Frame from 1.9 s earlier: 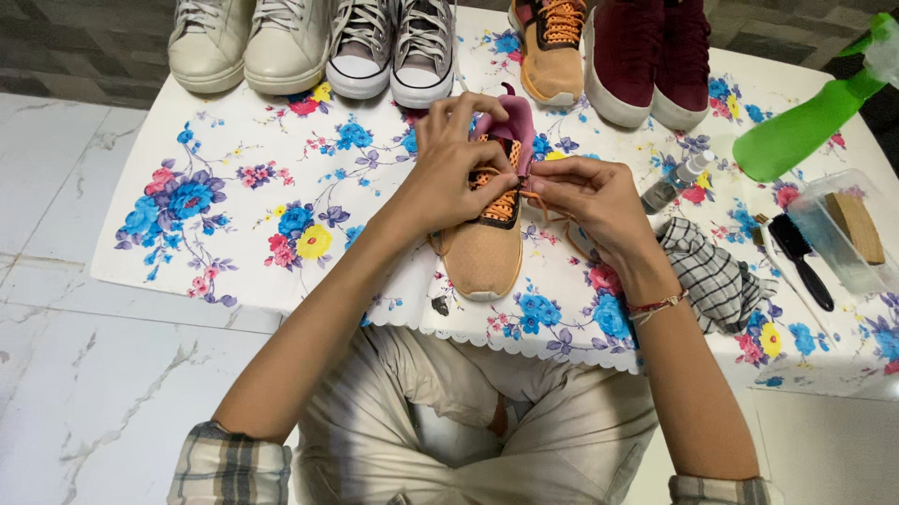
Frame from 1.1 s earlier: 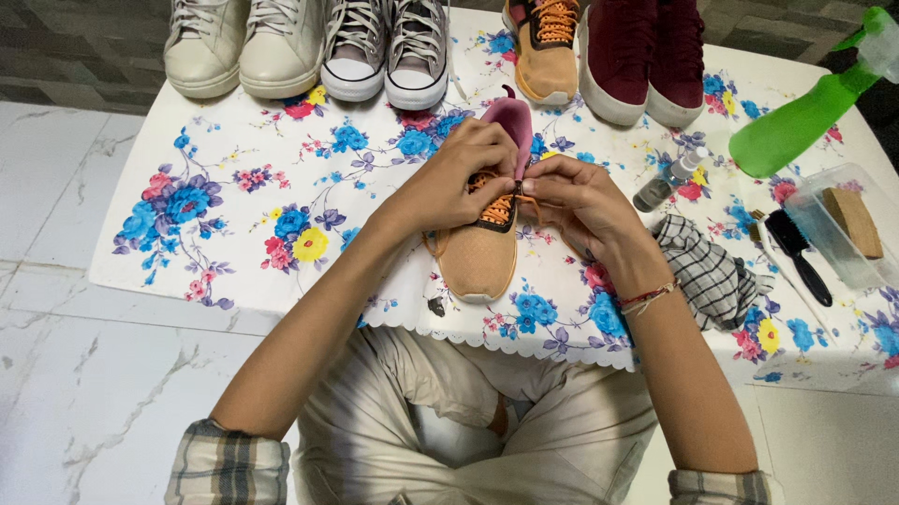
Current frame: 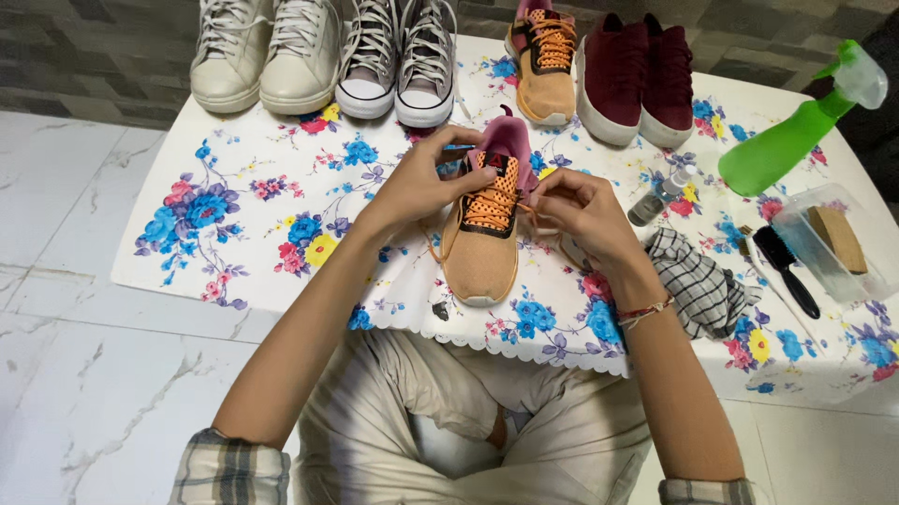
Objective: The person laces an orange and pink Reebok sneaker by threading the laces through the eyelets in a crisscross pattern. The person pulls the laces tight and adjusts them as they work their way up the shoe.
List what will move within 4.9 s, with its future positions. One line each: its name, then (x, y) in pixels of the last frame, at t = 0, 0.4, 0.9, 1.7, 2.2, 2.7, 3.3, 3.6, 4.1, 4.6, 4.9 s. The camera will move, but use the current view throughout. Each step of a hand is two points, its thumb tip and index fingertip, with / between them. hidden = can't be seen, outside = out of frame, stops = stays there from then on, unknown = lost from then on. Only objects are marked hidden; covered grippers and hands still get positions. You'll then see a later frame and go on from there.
left hand: (501, 179)/(488, 140) (502, 177)/(492, 144) (493, 165)/(488, 146) (493, 177)/(492, 153) (485, 170)/(485, 152) (483, 165)/(486, 147) (485, 168)/(486, 149) (486, 167)/(486, 150) (485, 172)/(488, 155) (488, 176)/(489, 159) (483, 168)/(486, 152)
right hand: (531, 204)/(532, 198) (519, 204)/(528, 200) (549, 188)/(558, 185) (561, 188)/(551, 176) (526, 198)/(522, 205) (537, 198)/(537, 201) (528, 201)/(531, 201) (541, 199)/(548, 205) (526, 209)/(526, 201) (524, 212)/(527, 207) (533, 206)/(535, 205)

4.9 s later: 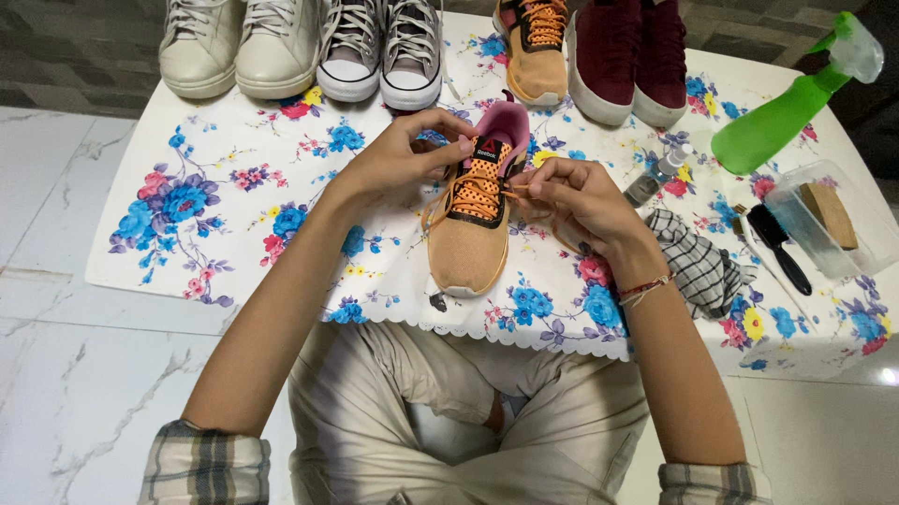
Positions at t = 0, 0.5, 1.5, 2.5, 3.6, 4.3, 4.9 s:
right hand: (527, 189)/(529, 189) (561, 168)/(551, 170) (520, 193)/(521, 187) (565, 157)/(563, 165) (535, 179)/(529, 174) (534, 191)/(540, 194) (560, 171)/(558, 173)

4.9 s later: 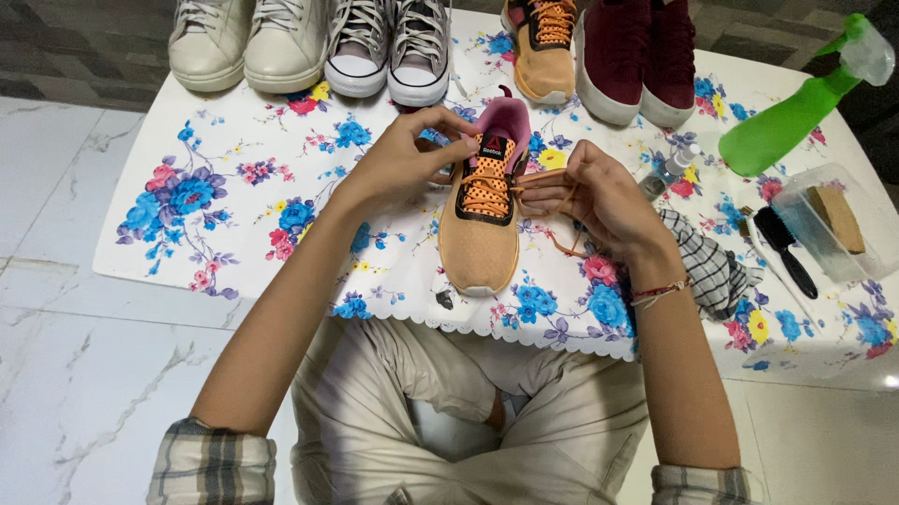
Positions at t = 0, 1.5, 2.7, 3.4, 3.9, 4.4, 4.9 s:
orange shoelace: (494, 191) (498, 193) (514, 197) stops
left hand: (479, 147)/(480, 133) (480, 149)/(480, 133) (482, 153)/(482, 137) (481, 150)/(480, 134) (479, 146)/(475, 132) (479, 152)/(479, 128) (474, 165)/(487, 147)
right hand: (567, 170)/(565, 171) (536, 186)/(537, 188) (574, 146)/(570, 157) (585, 136)/(597, 103) (556, 258)/(561, 246) (570, 220)/(562, 207) (564, 168)/(566, 158)

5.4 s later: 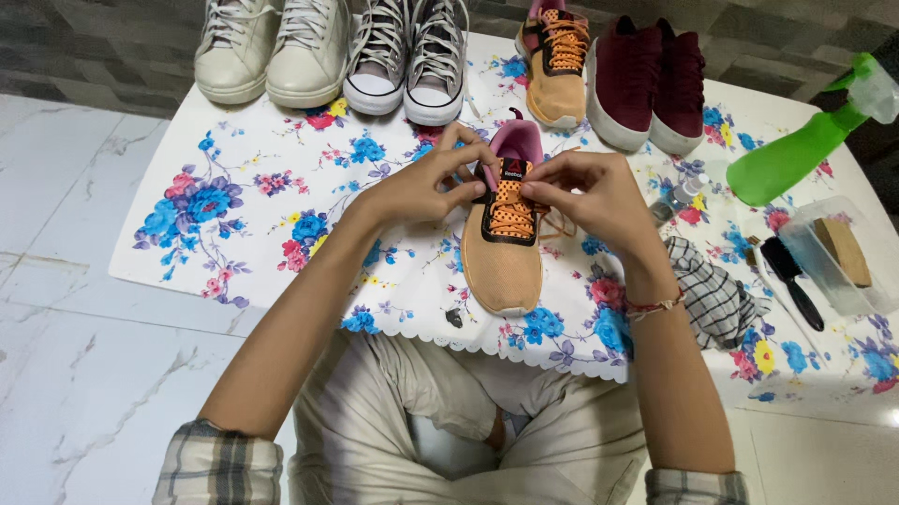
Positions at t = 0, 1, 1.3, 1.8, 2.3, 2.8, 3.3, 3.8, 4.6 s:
left hand: (485, 187)/(497, 174) (485, 188)/(498, 166) (501, 189)/(471, 198) (487, 190)/(483, 204) (485, 191)/(489, 201) (486, 186)/(488, 199) (489, 186)/(486, 196) (482, 196)/(484, 198) (487, 206)/(487, 192)
right hand: (520, 194)/(523, 178) (506, 196)/(503, 186) (504, 195)/(503, 188) (506, 199)/(505, 192) (511, 201)/(509, 195) (510, 200)/(510, 196) (507, 198)/(508, 197) (505, 194)/(504, 191) (502, 196)/(502, 199)

